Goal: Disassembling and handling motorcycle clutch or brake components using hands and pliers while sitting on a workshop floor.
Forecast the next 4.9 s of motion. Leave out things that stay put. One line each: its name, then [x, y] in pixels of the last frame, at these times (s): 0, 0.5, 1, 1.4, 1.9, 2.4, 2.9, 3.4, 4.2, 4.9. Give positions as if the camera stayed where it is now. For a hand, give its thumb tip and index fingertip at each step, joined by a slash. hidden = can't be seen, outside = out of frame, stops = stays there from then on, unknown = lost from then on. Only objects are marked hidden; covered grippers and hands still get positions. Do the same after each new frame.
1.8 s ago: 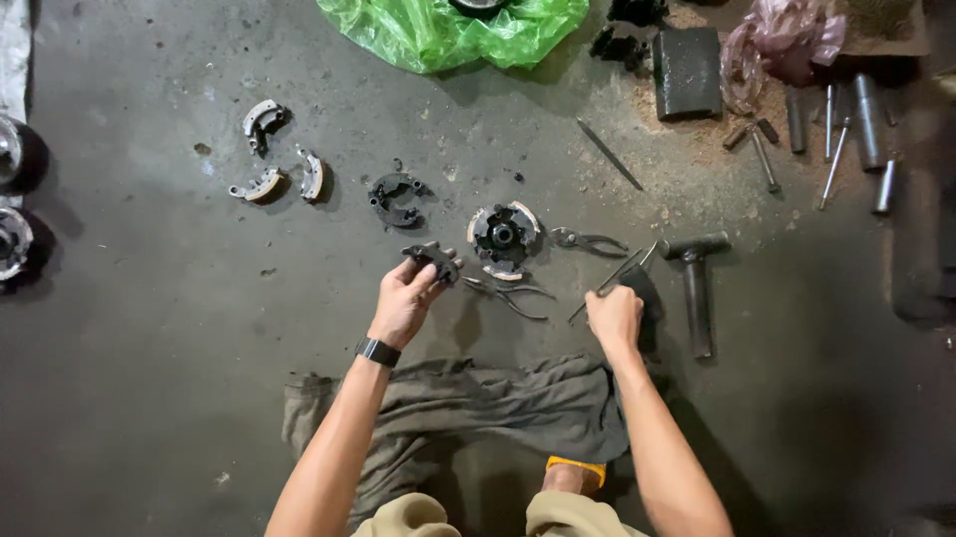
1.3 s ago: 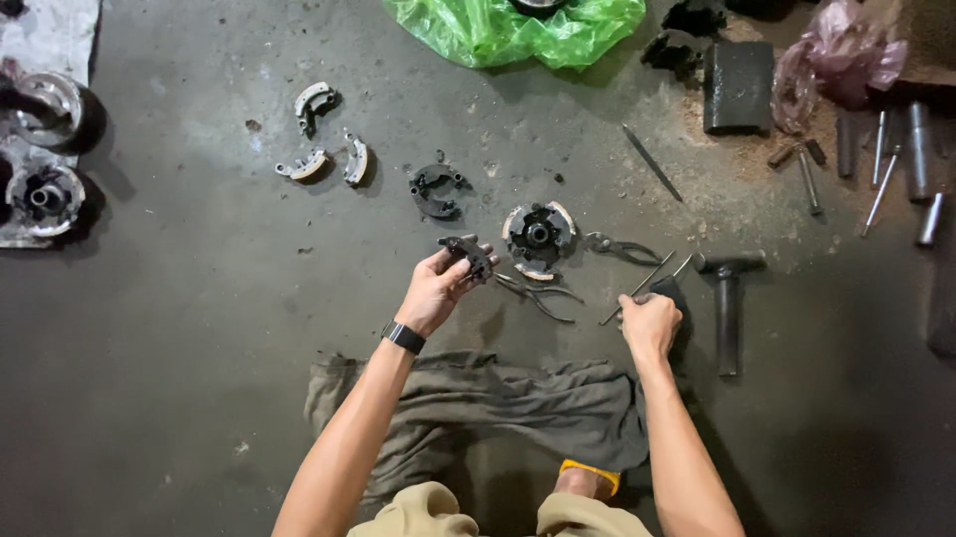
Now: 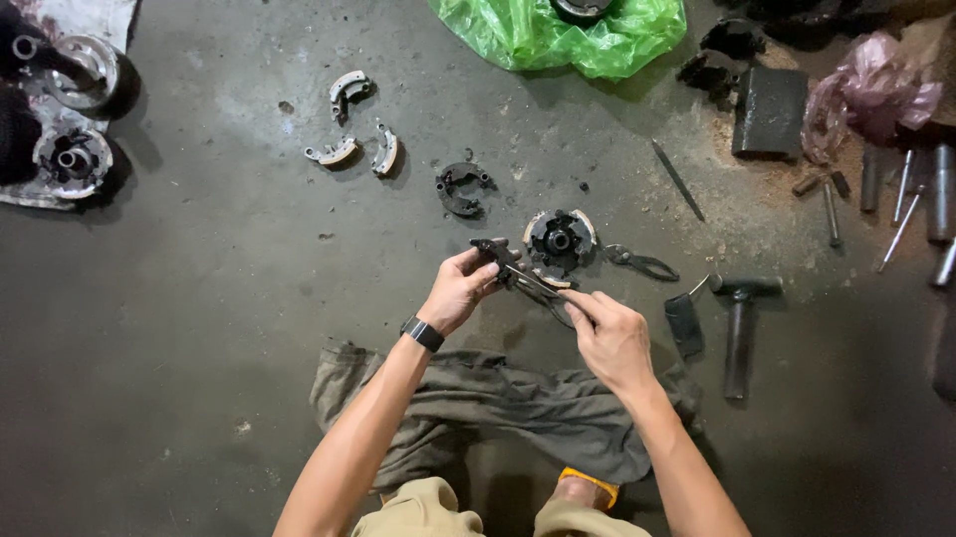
black curved clutch shoe: [499, 258] [520, 304] [494, 299] [490, 295] [492, 295] [478, 280] stops
needle-nose pliers: [547, 301] [547, 301] [547, 301] [547, 301] [547, 301] [560, 315] [530, 311] [515, 293] [515, 277] [510, 287]
thin metal rod: [547, 289] [607, 321] [554, 318] [619, 295] [689, 270] [668, 243] stops
left hand: [493, 264]/[502, 242] [508, 315]/[522, 289] [498, 315]/[498, 297] [486, 305]/[462, 301] [465, 312]/[477, 298] [453, 271]/[444, 258] [467, 264]/[456, 259] stops
right hand: [570, 306]/[566, 291] [521, 328]/[548, 317] [555, 340]/[565, 332] [651, 235]/[649, 226] [653, 282]/[662, 263] [562, 343]/[581, 308] [537, 331]/[544, 333] [538, 313]/[550, 312] [550, 291]/[555, 287] [535, 312]/[551, 312]

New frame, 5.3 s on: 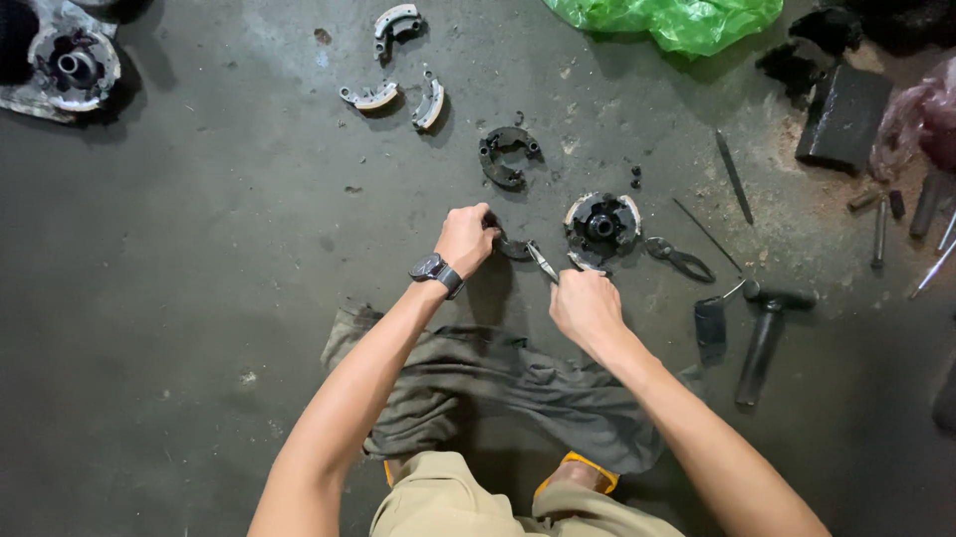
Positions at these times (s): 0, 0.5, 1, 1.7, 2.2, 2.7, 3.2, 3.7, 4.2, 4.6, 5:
black curved clutch shoe: [508, 246] [525, 248] [531, 236] [523, 264] [523, 301] [522, 270] [639, 269] [671, 260] [590, 252] [621, 259] [654, 266]
black curved clutch shoe: [499, 173] [499, 173] [499, 173] [499, 173] [499, 173] [499, 173] [499, 173] [499, 173] [499, 173] [504, 175] [476, 192]
black curved clutch shoe: [508, 137] [508, 137] [508, 137] [508, 137] [508, 137] [508, 137] [508, 137] [508, 137] [508, 137] [508, 137] [482, 165]
needle-nose pliers: [547, 267] [544, 272] [542, 267] [542, 276] [538, 279] [539, 283] [585, 315] [641, 308] [657, 305] [657, 309] [670, 296]
left hand: [495, 230]/[487, 221] [496, 227]/[489, 215] [497, 225]/[491, 214] [492, 227]/[485, 217] [490, 229]/[483, 218] [491, 230]/[482, 218] [559, 275]/[565, 255] [538, 234]/[533, 217] [502, 269]/[505, 260] [501, 161]/[460, 155] [473, 176]/[453, 169]
right hand: [553, 287]/[567, 296] [547, 291]/[559, 292] [546, 292]/[558, 297] [546, 297]/[558, 298] [547, 296]/[557, 297] [534, 299]/[533, 309] [592, 326]/[571, 338] [619, 323]/[625, 318] [634, 322]/[654, 309] [632, 321]/[659, 304] [691, 232]/[704, 227]

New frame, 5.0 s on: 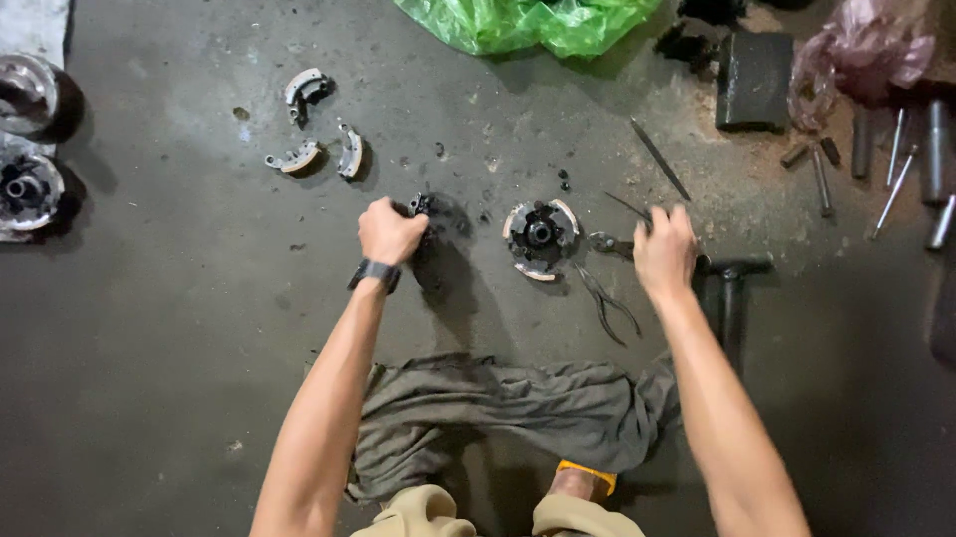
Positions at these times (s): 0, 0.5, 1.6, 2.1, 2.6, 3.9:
black curved clutch shoe: [423, 231] [456, 237] [511, 215] [496, 223] [469, 228] [473, 233]
black curved clutch shoe: [423, 206] [455, 211] [464, 202] [448, 204] stops
thin metal rod: [642, 215] [615, 192] [543, 202] [523, 213] [514, 242] [500, 242]
left hand: [415, 217]/[399, 215] [449, 225]/[448, 207] [463, 213]/[459, 193] [469, 228]/[474, 232] [455, 223]/[454, 225] [462, 227]/[460, 223]
right hand: [637, 227]/[649, 220] [613, 200]/[619, 189] [514, 223]/[522, 203] [509, 229]/[512, 219] [514, 248]/[509, 228] [493, 242]/[491, 209]

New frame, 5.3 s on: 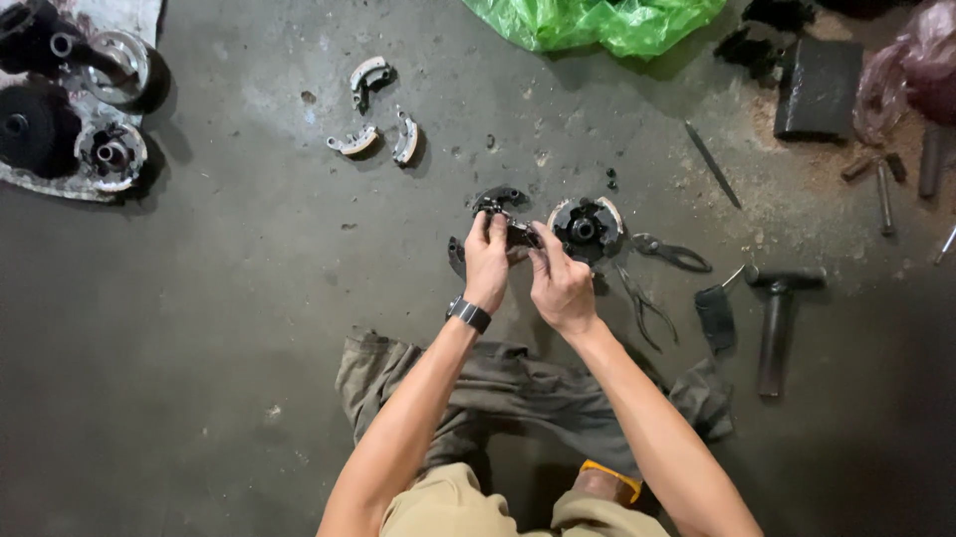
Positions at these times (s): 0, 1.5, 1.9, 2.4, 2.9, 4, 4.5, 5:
black curved clutch shoe: [514, 230] [513, 270] [518, 277] [527, 269] [528, 275] [512, 267] [515, 275] [521, 275]
needle-nose pliers: [639, 301] [639, 301] [647, 321] [634, 319] [573, 309] [548, 292] [543, 293] [561, 266]
thin metal rod: [538, 243] [706, 227] [720, 220] stops
left hand: [499, 214]/[504, 213] [510, 272]/[495, 272] [486, 274]/[508, 254] [523, 280]/[521, 264] [520, 289]/[532, 268] [512, 277]/[521, 263] [504, 259]/[490, 254] [506, 264]/[493, 259]
right hand: [535, 250]/[541, 223] [657, 231]/[671, 226] [638, 321]/[661, 313] [620, 327]/[645, 321] [575, 332]/[576, 335] [567, 314]/[579, 313] [561, 317]/[570, 315] [569, 294]/[575, 292]

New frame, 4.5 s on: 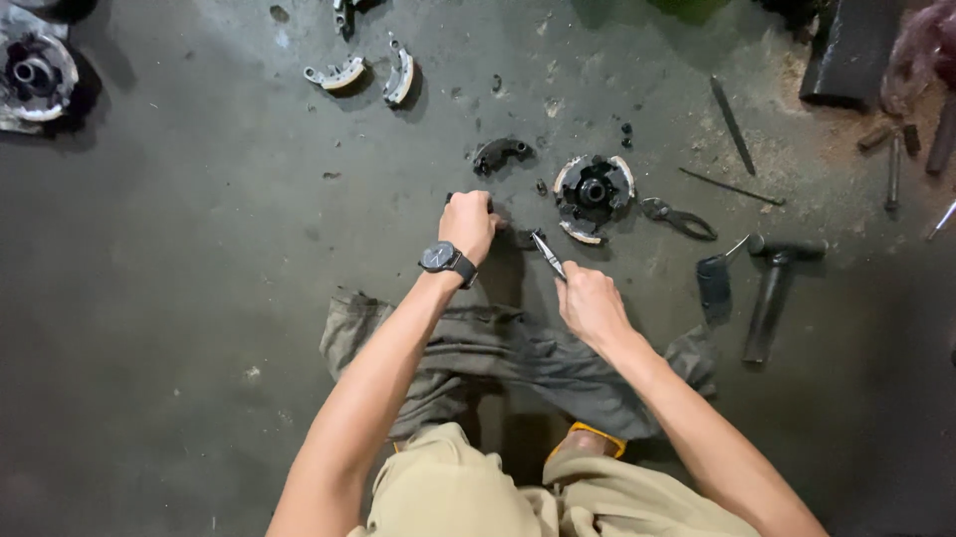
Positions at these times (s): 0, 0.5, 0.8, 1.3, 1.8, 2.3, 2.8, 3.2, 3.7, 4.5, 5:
black curved clutch shoe: [517, 237] [523, 236] [526, 213] [527, 198] [528, 179] [528, 155] stops
black curved clutch shoe: [502, 152] [502, 152] [502, 152] [506, 138] [445, 169] [515, 193] [528, 211] [542, 214] [532, 225] [539, 233] [545, 237]
needle-nose pliers: [553, 260] [577, 237] [654, 176] [676, 229] [499, 189] [576, 246] [584, 242] [572, 246] [598, 244] [666, 158] [596, 264]
left hand: [499, 218]/[483, 212] [501, 223]/[487, 218] [513, 235]/[516, 217] [498, 158]/[489, 133] [431, 173]/[446, 154] [502, 193]/[513, 171] [514, 210]/[520, 201] [530, 207]/[539, 195] [529, 201]/[530, 220] [507, 236]/[526, 210] [517, 242]/[521, 226]
right hand: [558, 280]/[568, 279] [569, 257]/[575, 256] [660, 202]/[673, 198] [682, 261]/[688, 259] [501, 216]/[517, 203] [575, 270]/[563, 276] [592, 264]/[600, 254] [583, 268]/[596, 256] [596, 263]/[592, 248] [673, 186]/[674, 196] [594, 284]/[604, 288]

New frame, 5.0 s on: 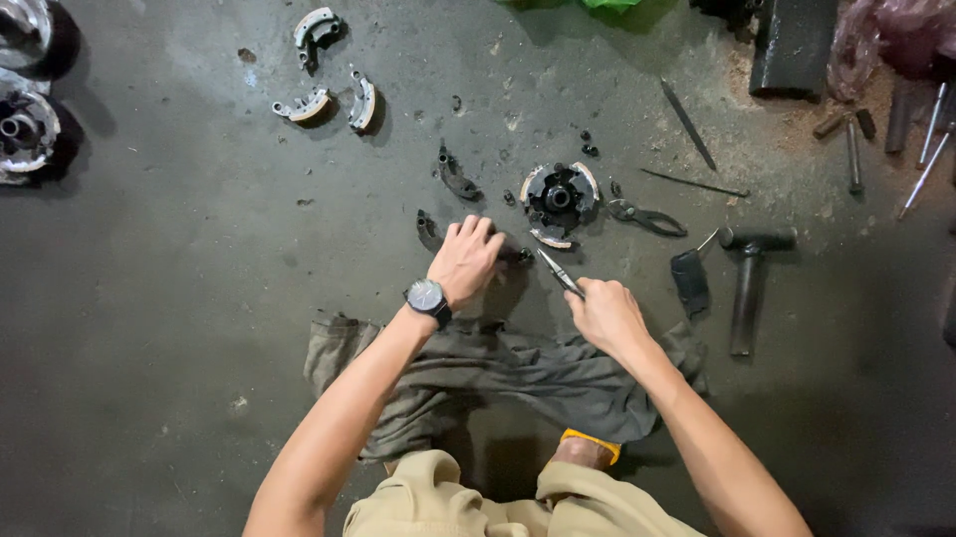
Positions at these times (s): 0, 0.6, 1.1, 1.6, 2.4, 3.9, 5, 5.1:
black curved clutch shoe: [427, 231] [427, 231] [427, 231] [427, 231] [427, 231] [427, 231] [358, 210] [342, 190]
black curved clutch shoe: [511, 252] [519, 245] [524, 251] [511, 256] [497, 250] [381, 207] [384, 178] [378, 179]
needle-nose pliers: [563, 276] [560, 281] [554, 276] [595, 285] [616, 304] [616, 304] hidden hidden
left hand: [490, 258]/[493, 242] [511, 258]/[533, 244] [504, 265]/[531, 244] [496, 265]/[488, 247] [484, 242]/[496, 236] [391, 219]/[378, 198] [386, 188]/[366, 174] [385, 193]/[357, 166]
right hand: [567, 295]/[579, 299] [567, 301]/[578, 303] [563, 294]/[580, 299] [598, 312]/[608, 279] [529, 252]/[523, 248] [618, 171]/[629, 152] [463, 235]/[453, 209] [462, 225]/[456, 196]

